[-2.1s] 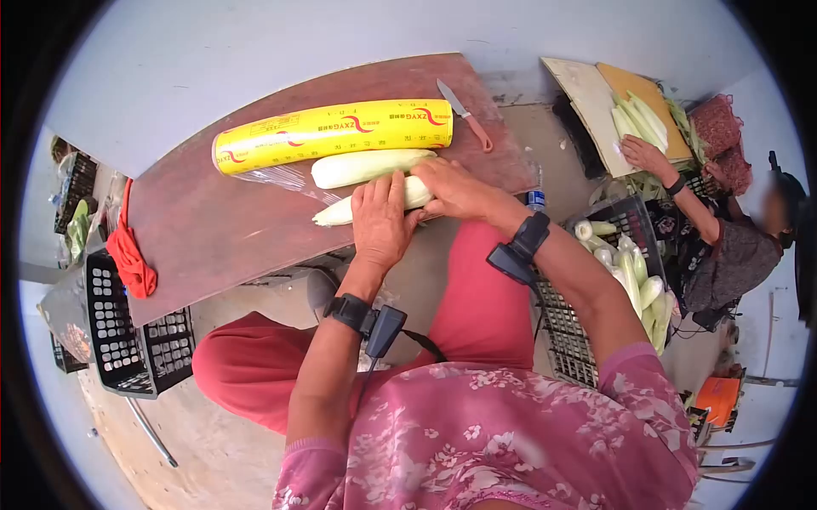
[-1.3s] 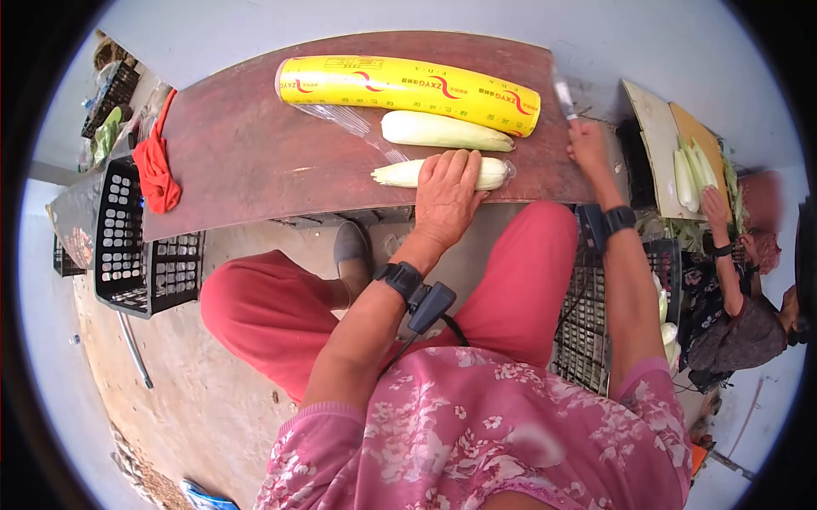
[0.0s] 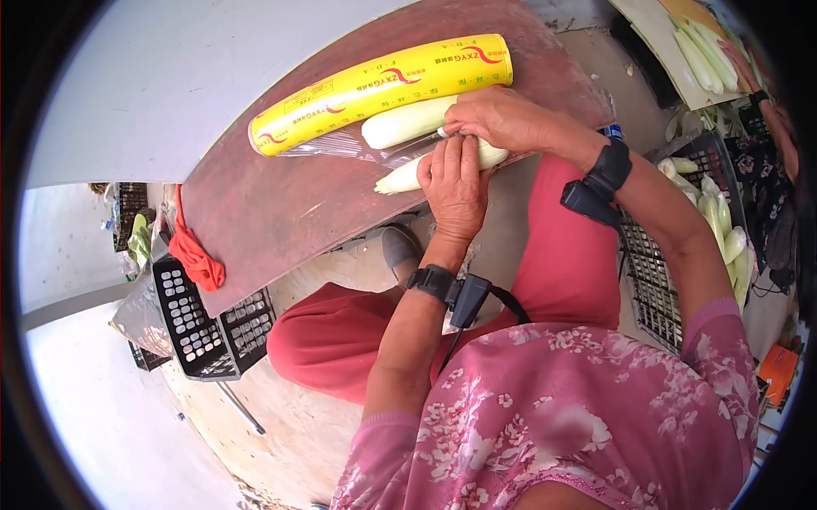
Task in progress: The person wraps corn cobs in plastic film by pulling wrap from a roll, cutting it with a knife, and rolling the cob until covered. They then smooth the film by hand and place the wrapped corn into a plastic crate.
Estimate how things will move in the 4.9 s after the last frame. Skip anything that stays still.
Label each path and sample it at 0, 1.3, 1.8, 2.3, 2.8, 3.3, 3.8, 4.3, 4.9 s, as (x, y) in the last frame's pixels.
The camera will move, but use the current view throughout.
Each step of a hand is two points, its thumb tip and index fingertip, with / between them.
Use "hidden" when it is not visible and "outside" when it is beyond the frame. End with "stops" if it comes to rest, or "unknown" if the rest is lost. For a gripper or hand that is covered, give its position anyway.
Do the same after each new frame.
pale corn cob in clear film: (440, 166) (446, 162) (449, 165) (446, 164) (436, 168) (436, 167) (439, 172) (451, 201) (460, 248)
knife with pink handle: (438, 134) (511, 117) (608, 114) (559, 80) stops
left hand: (488, 170)/(471, 135) (490, 169)/(471, 136) (488, 178)/(476, 146) (489, 177)/(475, 139) (489, 170)/(466, 131) (460, 186)/(438, 148) (461, 195)/(439, 152) (448, 219)/(438, 191) (440, 256)/(437, 237)
right hand: (462, 128)/(458, 128) (527, 118)/(517, 115) (624, 114)/(615, 108) (563, 81)/(568, 79) (495, 180)/(478, 136) (488, 179)/(481, 147) (481, 187)/(459, 140) (487, 218)/(478, 186) (493, 279)/(478, 237)

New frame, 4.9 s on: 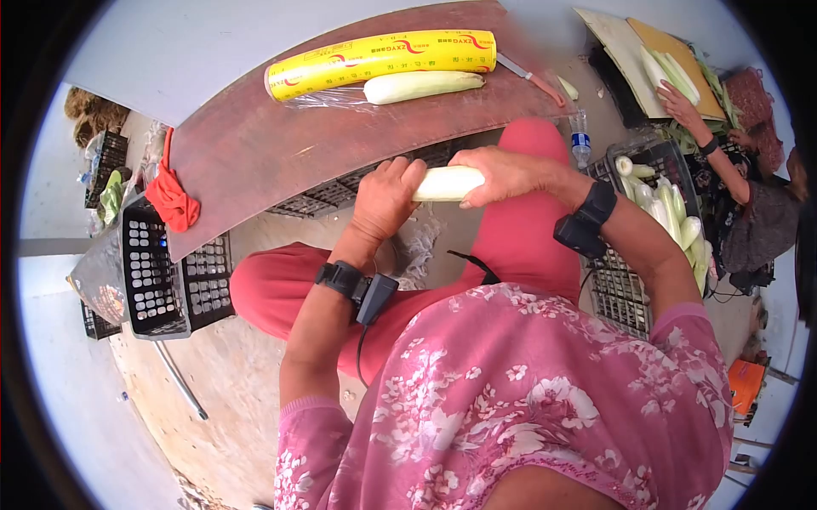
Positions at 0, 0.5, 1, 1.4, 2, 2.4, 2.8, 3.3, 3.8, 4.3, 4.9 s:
pale corn cob in clear film: (439, 184) (436, 181) (434, 169) (439, 187) (447, 203) (446, 219) (456, 235) (457, 237) (448, 235) (453, 235) (458, 250)
left hand: (418, 193)/(419, 171) (425, 212)/(419, 186) (417, 207)/(405, 175) (434, 237)/(422, 202) (441, 248)/(429, 209) (426, 254)/(408, 214) (430, 266)/(416, 227) (434, 265)/(420, 230) (428, 264)/(415, 231) (450, 271)/(434, 237) (453, 301)/(449, 253)
right hand: (468, 208)/(455, 177) (477, 188)/(452, 162) (503, 187)/(499, 105) (496, 191)/(484, 115) (501, 187)/(518, 173) (502, 200)/(517, 188) (516, 217)/(513, 192) (518, 229)/(511, 197) (503, 224)/(516, 213) (507, 237)/(519, 219) (510, 245)/(473, 192)

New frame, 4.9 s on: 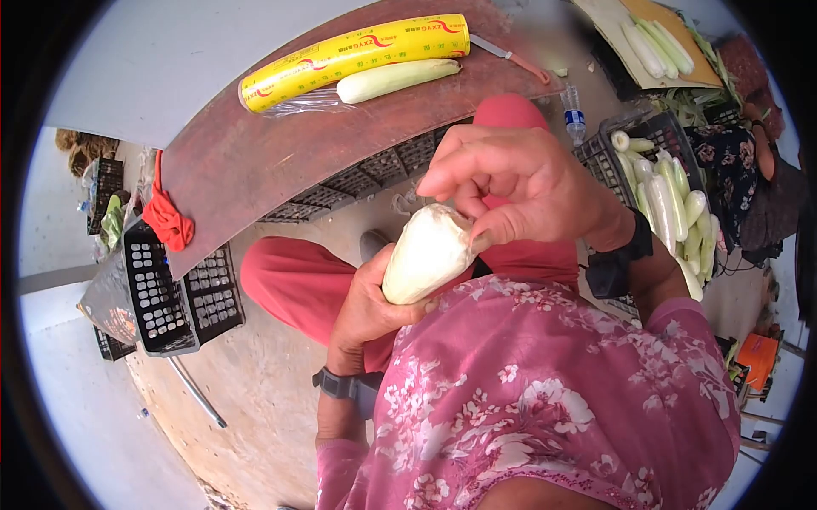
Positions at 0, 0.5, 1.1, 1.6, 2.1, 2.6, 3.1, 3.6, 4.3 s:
pale corn cob in clear film: (428, 254) (436, 258) (427, 241) (440, 247) (436, 242) (422, 236) (421, 242) (425, 253) (422, 237)
left hand: (434, 304)/(428, 254) (439, 314)/(438, 256) (436, 307)/(433, 249) (437, 305)/(436, 251) (445, 309)/(445, 265) (432, 302)/(436, 264) (425, 311)/(436, 270) (419, 325)/(447, 281) (419, 309)/(443, 272)
right hand: (472, 250)/(426, 195) (464, 232)/(463, 218) (470, 152)/(442, 160) (461, 205)/(466, 203) (453, 199)/(457, 188) (435, 201)/(428, 175) (447, 200)/(423, 187) (441, 221)/(422, 205) (429, 182)/(417, 182)

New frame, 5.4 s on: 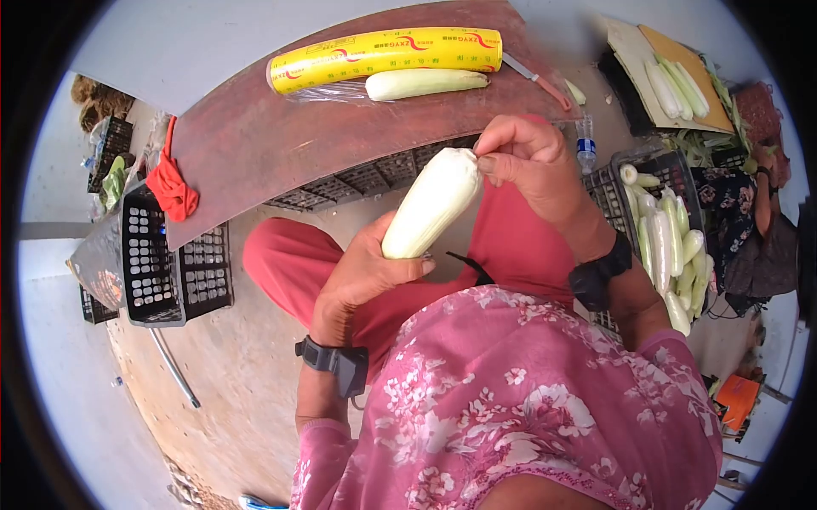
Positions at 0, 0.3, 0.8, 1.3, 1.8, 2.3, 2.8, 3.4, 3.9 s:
pale corn cob in clear film: (431, 204) (435, 203) (432, 214) (417, 204) (388, 173) (387, 199) (409, 214) (416, 224) (435, 246)
left hand: (436, 258)/(429, 224) (421, 253)/(407, 222) (411, 244)/(404, 202) (357, 211)/(349, 193) (401, 199)/(393, 155) (385, 184)/(406, 165) (403, 218)/(432, 177) (402, 212)/(446, 190) (452, 271)/(472, 214)
right hand: (482, 162)/(476, 153) (479, 177)/(464, 122) (467, 216)/(460, 186) (477, 214)/(475, 171) (436, 203)/(442, 146) (425, 159)/(407, 133) (392, 125)/(386, 149) (417, 125)/(392, 142) (428, 162)/(442, 160)

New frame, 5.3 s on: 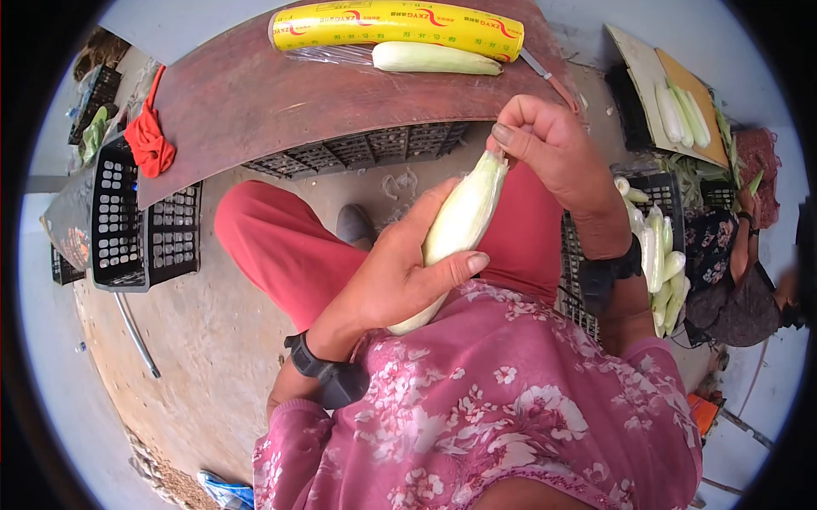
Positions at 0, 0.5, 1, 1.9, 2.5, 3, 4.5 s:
pale corn cob in clear film: (449, 238) (433, 233) (424, 235) (437, 232) (413, 216) (392, 218) (403, 211)
left hand: (485, 258)/(467, 187) (439, 215)/(462, 186) (399, 210)/(466, 188) (464, 257)/(450, 198) (428, 239)/(425, 172) (408, 227)/(404, 163) (419, 232)/(433, 166)
right hand: (494, 128)/(494, 137) (487, 114)/(475, 128) (467, 147)/(454, 151) (478, 155)/(469, 147) (460, 224)/(454, 139) (453, 170)/(467, 165) (464, 167)/(482, 156)

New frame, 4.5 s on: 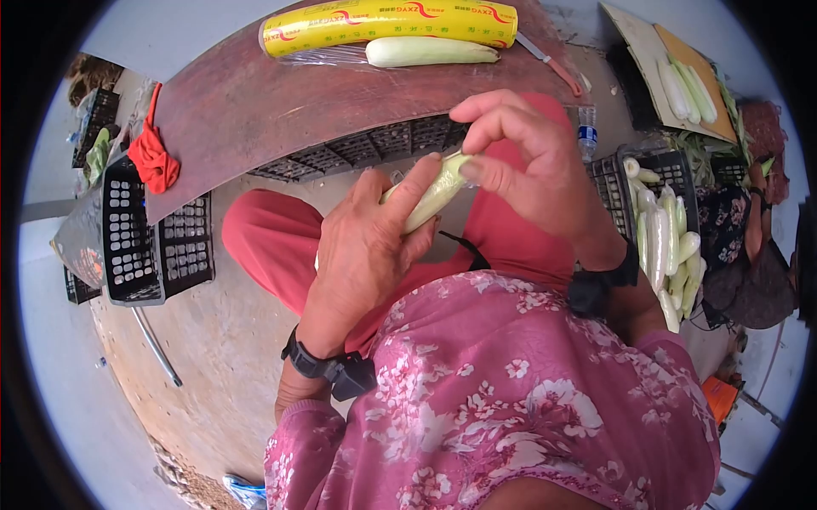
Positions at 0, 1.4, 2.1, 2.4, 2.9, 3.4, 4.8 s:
pale corn cob in clear film: (403, 209) (423, 214) (430, 229) (432, 230) (428, 236) (429, 232) (447, 243)
left hand: (424, 228)/(431, 161) (445, 239)/(438, 167) (457, 240)/(441, 162) (460, 261)/(444, 160) (430, 253)/(459, 170) (421, 250)/(461, 178) (438, 267)/(482, 199)
right hand: (461, 160)/(478, 147) (479, 213)/(466, 145) (464, 141)/(472, 138) (466, 129)/(468, 133) (469, 150)/(453, 145) (464, 184)/(469, 149) (498, 228)/(430, 153)

